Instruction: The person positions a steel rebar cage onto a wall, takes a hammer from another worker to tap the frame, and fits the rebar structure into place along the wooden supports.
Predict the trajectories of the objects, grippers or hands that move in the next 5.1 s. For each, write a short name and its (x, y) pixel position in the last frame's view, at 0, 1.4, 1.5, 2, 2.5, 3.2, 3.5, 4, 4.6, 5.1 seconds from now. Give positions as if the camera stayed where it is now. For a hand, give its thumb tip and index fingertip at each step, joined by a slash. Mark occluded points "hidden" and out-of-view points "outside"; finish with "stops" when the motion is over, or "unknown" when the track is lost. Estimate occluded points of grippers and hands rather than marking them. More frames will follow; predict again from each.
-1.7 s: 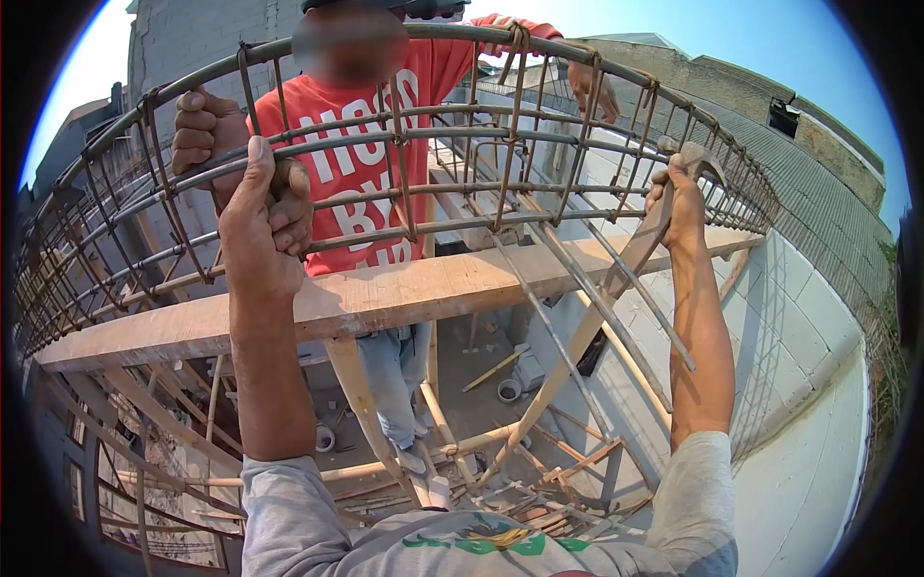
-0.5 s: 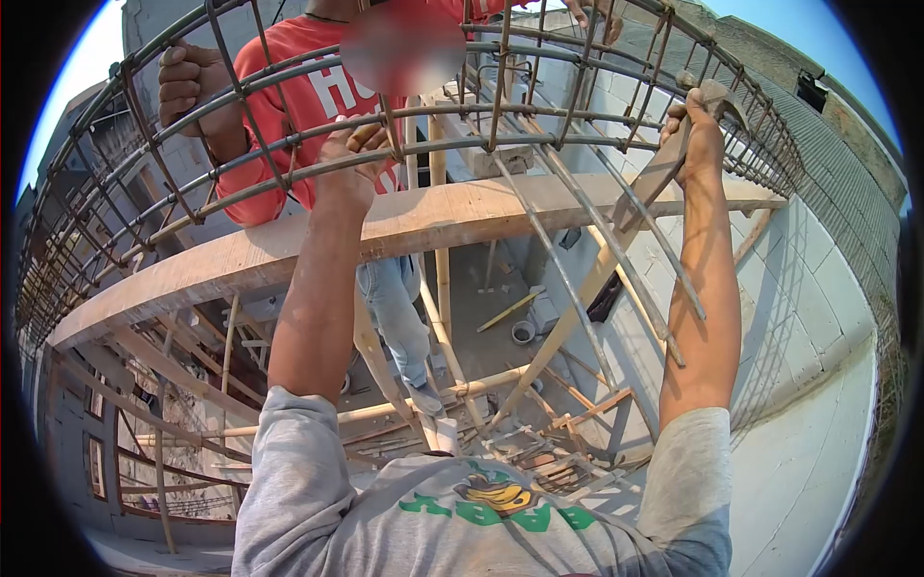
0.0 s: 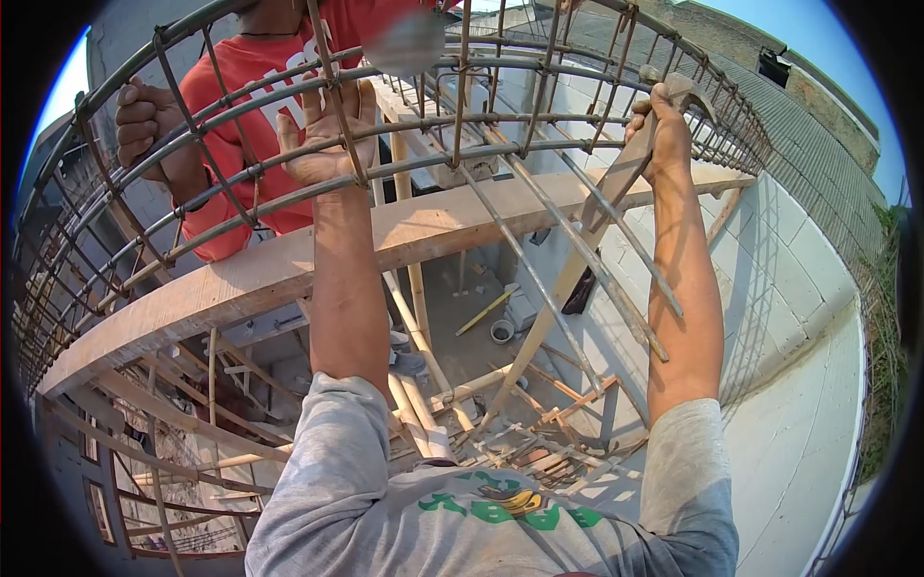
long steel rebar cage: (419, 89) (599, 117) (603, 118) (580, 105) (418, 98) (446, 78) (482, 90) (498, 76) (523, 145) (480, 143)
left hand: (283, 115)/(307, 77) (525, 299)/(543, 310) (525, 297)/(543, 305) (413, 163)/(438, 158) (287, 136)/(320, 106) (305, 116)/(314, 91) (322, 125)/(328, 147) (322, 122)/(335, 146) (340, 185)/(354, 214) (332, 177)/(356, 208)

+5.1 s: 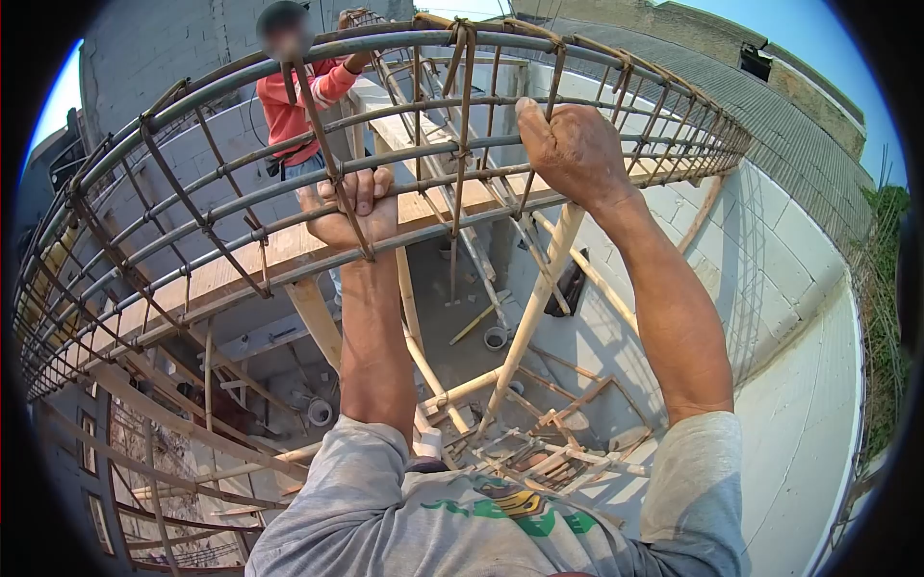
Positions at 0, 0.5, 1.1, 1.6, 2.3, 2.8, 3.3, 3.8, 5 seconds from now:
long steel rebar cage: (426, 137) (435, 145) (425, 166) (440, 189) (439, 178) (439, 204) (431, 181) (435, 169) (449, 183)
rebar cage with protruding bar ends: (411, 115) (411, 115) (411, 115) (411, 115) (411, 115) (411, 115) (411, 115) (410, 80) (419, 85)
left hand: (307, 176)/(326, 200) (299, 187)/(331, 205) (321, 200)/(335, 231) (314, 225)/(340, 253) (314, 224)/(342, 250) (309, 234)/(341, 264) (303, 232)/(340, 241) (301, 225)/(338, 241) (321, 238)/(343, 256)
right hand: (521, 105)/(544, 151) (532, 115)/(557, 161) (533, 138)/(559, 183) (537, 165)/(560, 206) (539, 154)/(566, 195) (534, 177)/(558, 213) (517, 158)/(557, 200) (519, 280)/(519, 263) (499, 251)/(503, 249)

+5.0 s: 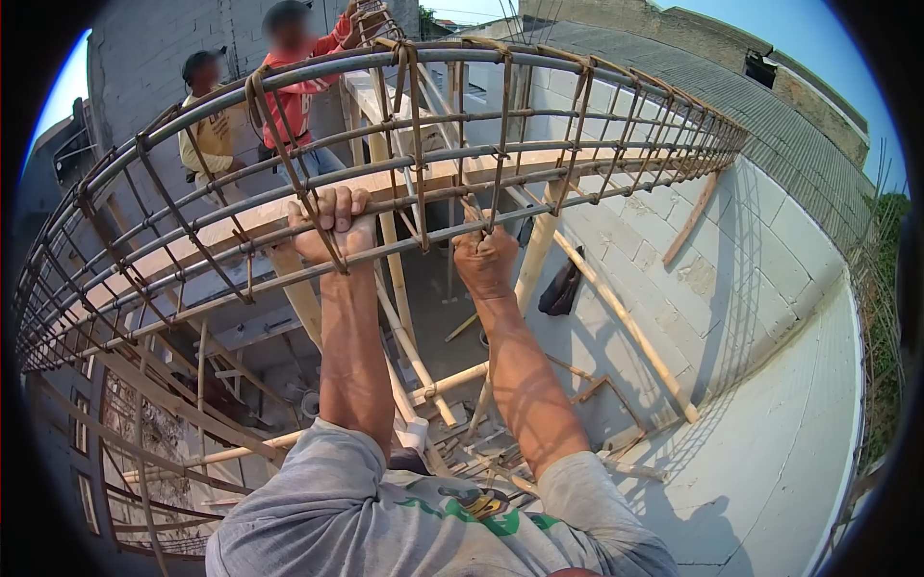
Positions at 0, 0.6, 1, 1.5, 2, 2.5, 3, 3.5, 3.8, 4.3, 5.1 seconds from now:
long steel rebar cage: (411, 151) (412, 152) (412, 150) (400, 145) (389, 147) (389, 148) (378, 152) (379, 150) (376, 154) (373, 160) (366, 161)
rebar cage with protruding bar ends: (404, 72) (415, 80) (395, 76) (405, 63) (385, 38) (381, 27) (392, 24) (399, 19) (398, 10) (387, 11) (408, 15)
right hand: (467, 224)/(471, 222) (472, 212)/(473, 213) (427, 204)/(431, 200) (422, 188)/(429, 181) (423, 138)/(375, 148) (443, 93)/(391, 105) (418, 92)/(408, 95) (444, 82)/(408, 85) (461, 84)/(411, 89) (437, 81)/(418, 84) (460, 93)/(428, 101)

